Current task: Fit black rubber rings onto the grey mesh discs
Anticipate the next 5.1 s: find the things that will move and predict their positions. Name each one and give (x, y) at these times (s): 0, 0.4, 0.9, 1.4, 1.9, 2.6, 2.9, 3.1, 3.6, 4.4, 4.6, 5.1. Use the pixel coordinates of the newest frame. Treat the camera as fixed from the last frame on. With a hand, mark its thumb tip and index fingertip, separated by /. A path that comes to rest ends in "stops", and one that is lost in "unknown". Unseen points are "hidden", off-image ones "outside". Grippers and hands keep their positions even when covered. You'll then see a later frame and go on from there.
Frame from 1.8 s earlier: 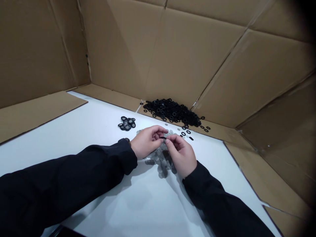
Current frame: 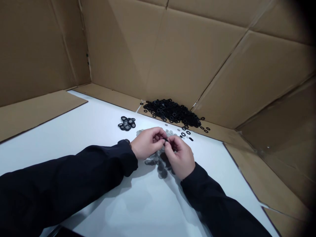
left hand: (164, 142)/(167, 140) (164, 143)/(164, 144) (164, 140)/(163, 142) (165, 144)/(165, 145) (163, 141)/(162, 143) (164, 141)/(164, 142) (164, 141)/(165, 142) (164, 140)/(165, 142) (164, 142)/(164, 142) (164, 142)/(163, 143) (164, 143)/(165, 143) (164, 144)/(163, 145)

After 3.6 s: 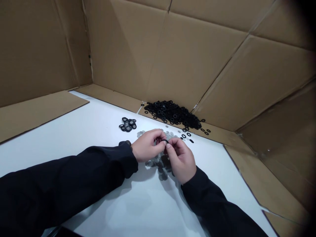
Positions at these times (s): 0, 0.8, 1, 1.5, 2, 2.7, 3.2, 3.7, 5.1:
right hand: (168, 145)/(167, 146) (167, 144)/(168, 145) (168, 144)/(169, 145) (168, 144)/(168, 145) (167, 144)/(166, 143) (168, 145)/(167, 142) (168, 144)/(167, 144) (166, 146)/(170, 138) (166, 149)/(164, 138)

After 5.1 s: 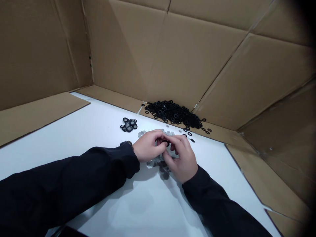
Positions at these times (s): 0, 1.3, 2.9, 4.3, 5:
black rubber ring: (166, 143) (190, 130) hidden hidden hidden
left hand: (164, 144)/(166, 146) (160, 134)/(161, 135) (164, 137)/(166, 138) stops
right hand: (167, 148)/(165, 138) (189, 131)/(190, 129) unknown

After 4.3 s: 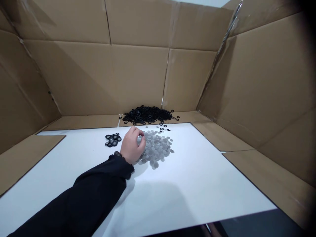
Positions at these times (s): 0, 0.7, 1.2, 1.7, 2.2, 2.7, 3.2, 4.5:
black rubber ring: (162, 129) (162, 129) (162, 129) (162, 129) (162, 129) (162, 128) (146, 135) (144, 136)
left hand: (143, 137)/(144, 138) (142, 137)/(144, 138) (145, 141)/(145, 141) (147, 142)/(148, 139) (146, 139)/(147, 140) (144, 137)/(145, 141) stops

